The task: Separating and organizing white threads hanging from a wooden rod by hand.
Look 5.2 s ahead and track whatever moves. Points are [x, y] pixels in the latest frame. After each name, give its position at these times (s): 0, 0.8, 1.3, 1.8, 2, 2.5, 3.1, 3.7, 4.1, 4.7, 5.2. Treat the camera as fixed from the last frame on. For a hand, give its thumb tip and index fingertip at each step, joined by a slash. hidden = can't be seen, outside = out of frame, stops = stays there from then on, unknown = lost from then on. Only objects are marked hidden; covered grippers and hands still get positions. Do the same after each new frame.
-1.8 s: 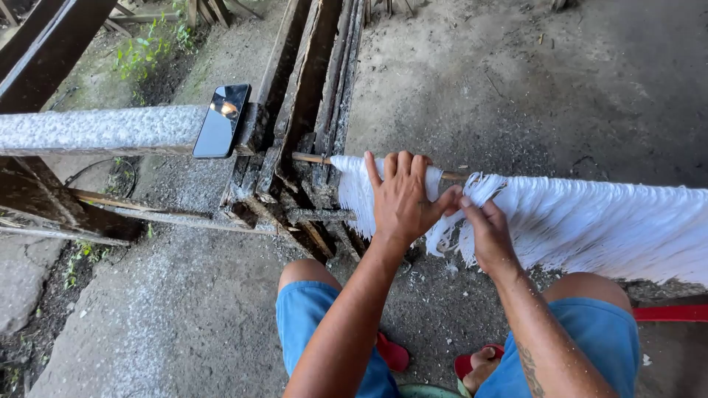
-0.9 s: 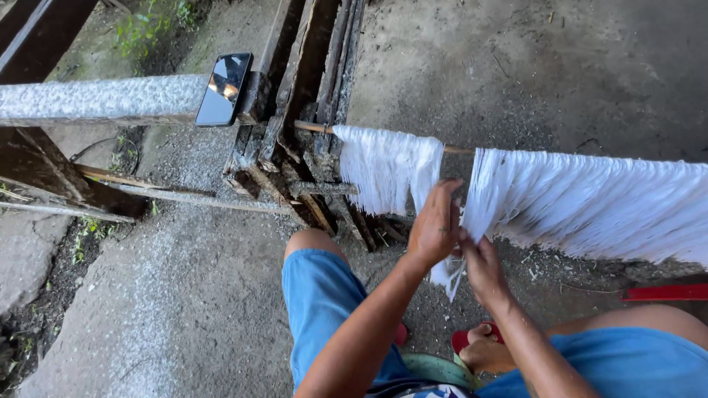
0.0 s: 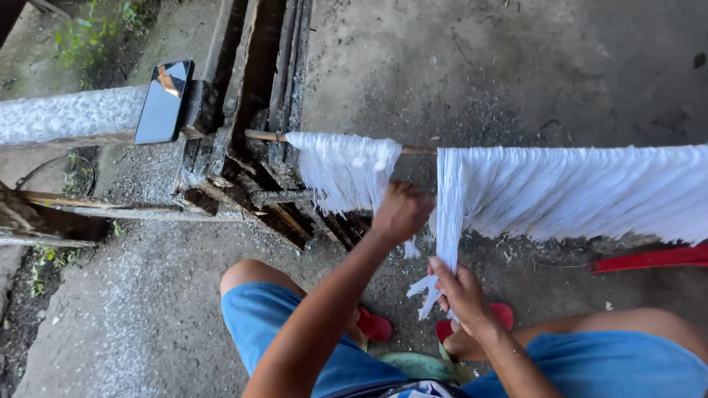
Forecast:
left hand: [428, 203]/[421, 211] [446, 229]/[446, 230] [393, 232]/[393, 223] [453, 254]/[452, 248] [462, 265]/[455, 260] [450, 261]/[444, 261] [442, 282]/[437, 282] [441, 256]/[432, 252] [452, 258]/[441, 250] [421, 241]/[423, 241] [414, 231]/[415, 235]
right hand: [435, 261]/[430, 276] [421, 263]/[427, 291] [457, 301]/[442, 309] [442, 313]/[441, 306] [461, 253]/[461, 249] [441, 250]/[441, 249] [452, 242]/[441, 239] [441, 242]/[442, 242] [449, 246]/[450, 245] [450, 246]/[450, 242] [442, 232]/[446, 231]

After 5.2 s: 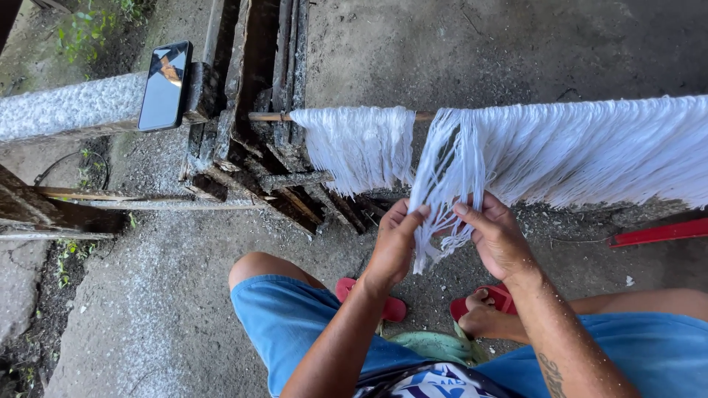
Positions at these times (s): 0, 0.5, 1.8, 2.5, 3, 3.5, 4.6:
left hand: [425, 204]/[427, 208] [425, 215]/[424, 218] [448, 217]/[439, 218] [446, 215]/[443, 215] [419, 209]/[421, 209] [429, 223]/[429, 226] [411, 216]/[425, 223]
right hand: [455, 204]/[459, 202] [483, 190]/[468, 199] [458, 207]/[459, 205] [443, 205]/[446, 205] [465, 201]/[465, 201] [458, 203]/[443, 205] [439, 214]/[442, 213]

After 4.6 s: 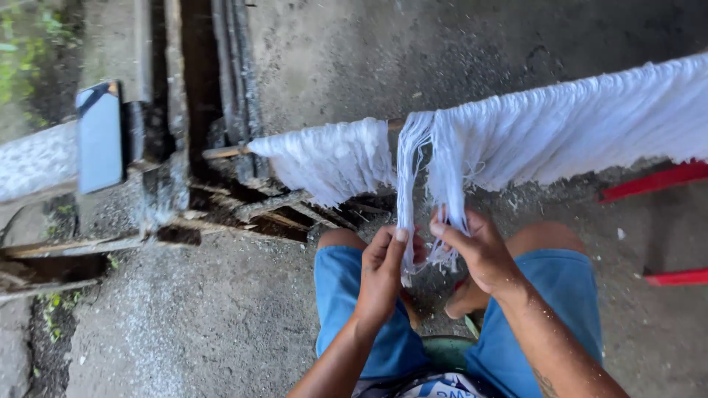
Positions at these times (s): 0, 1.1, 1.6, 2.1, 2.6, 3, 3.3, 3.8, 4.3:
bundle of white threads: [440, 188] [439, 202] [439, 197] [443, 201] [447, 206] [440, 200] [441, 194] [442, 202] [434, 201]
left hand: [402, 231]/[418, 234] [439, 237]/[434, 237] [439, 246]/[432, 246] [395, 239]/[397, 245] [440, 248]/[436, 248] [429, 261]/[429, 269] [419, 264]/[414, 265] [425, 258]/[419, 261] [410, 255]/[415, 260]
right hand: [431, 225]/[433, 222] [433, 243]/[437, 241] [436, 234]/[437, 232] [445, 232]/[445, 237] [439, 252]/[440, 253] [447, 232]/[451, 229] [439, 235]/[432, 237] [435, 238]/[431, 230] [421, 239]/[424, 239]

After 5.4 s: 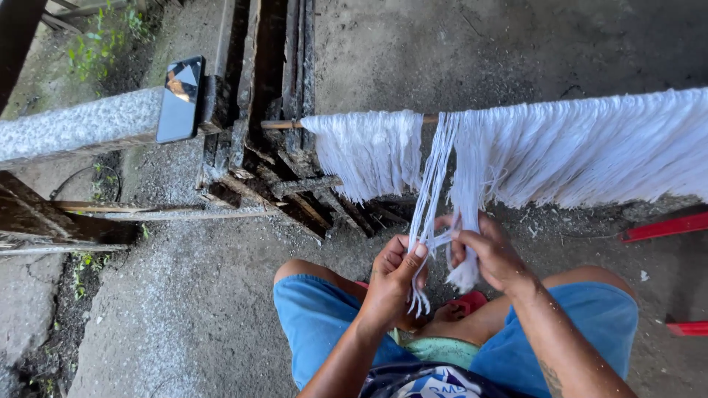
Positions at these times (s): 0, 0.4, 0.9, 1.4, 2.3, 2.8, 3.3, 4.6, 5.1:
left hand: [423, 247]/[421, 255] [416, 250]/[416, 256] [431, 255]/[426, 255] [420, 254]/[414, 260] [425, 249]/[423, 253] [432, 228]/[441, 239] [427, 267]/[424, 285] [431, 244]/[424, 244] [409, 249]/[411, 251]
right hand: [449, 232]/[436, 227] [459, 227]/[460, 228] [431, 237]/[431, 233] [442, 240]/[441, 234] [445, 241]/[444, 244] [457, 229]/[457, 235] [444, 240]/[426, 238] [430, 227]/[430, 228] [460, 221]/[461, 215]

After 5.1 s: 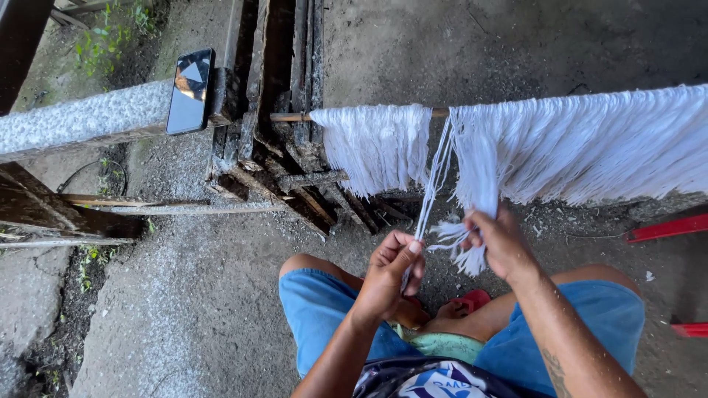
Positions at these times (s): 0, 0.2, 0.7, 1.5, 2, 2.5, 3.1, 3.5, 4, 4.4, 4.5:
bundle of white threads: [472, 186] [464, 192] [467, 185] [465, 188] [478, 188] [476, 190] [459, 154] [455, 151] [454, 155] [456, 182] [455, 188]
left hand: [417, 241]/[418, 244] [427, 245]/[427, 245] [440, 210]/[443, 214] [419, 239]/[421, 231] [432, 229]/[441, 236] [449, 275]/[448, 286] [410, 132]/[405, 106] [401, 129]/[404, 105] [423, 128]/[406, 109] [414, 145]/[409, 112] [419, 145]/[414, 108]
right hand: [468, 215]/[468, 210] [437, 222]/[435, 223] [437, 224]/[442, 224] [445, 225]/[441, 221] [470, 217]/[464, 222] [479, 231]/[462, 241] [434, 197]/[437, 180] [455, 120]/[460, 111] [444, 123]/[435, 140] [436, 204]/[434, 221] [437, 209]/[433, 226]

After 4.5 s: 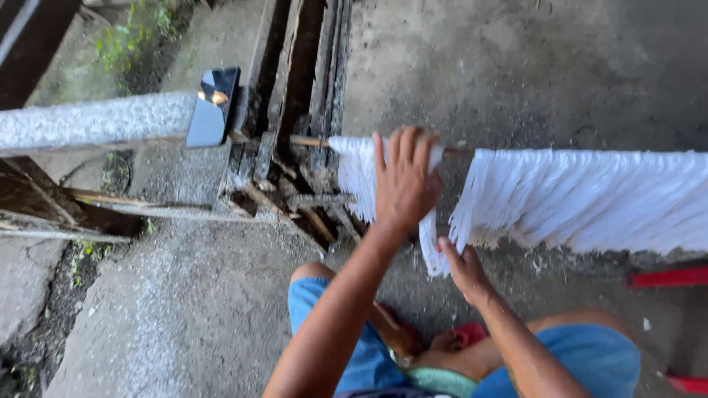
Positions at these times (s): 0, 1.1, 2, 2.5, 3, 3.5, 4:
left hand: [434, 174]/[433, 138] [471, 234]/[470, 233] [477, 236]/[475, 239] [476, 237]/[468, 244] [469, 258]/[470, 262] [470, 252]/[471, 268] [451, 244]/[455, 247]
right hand: [444, 236]/[437, 251] [483, 259]/[467, 261] [480, 247]/[476, 253] [478, 251]/[483, 258] [462, 251]/[460, 253] [473, 234]/[480, 235] [483, 273]/[488, 256]

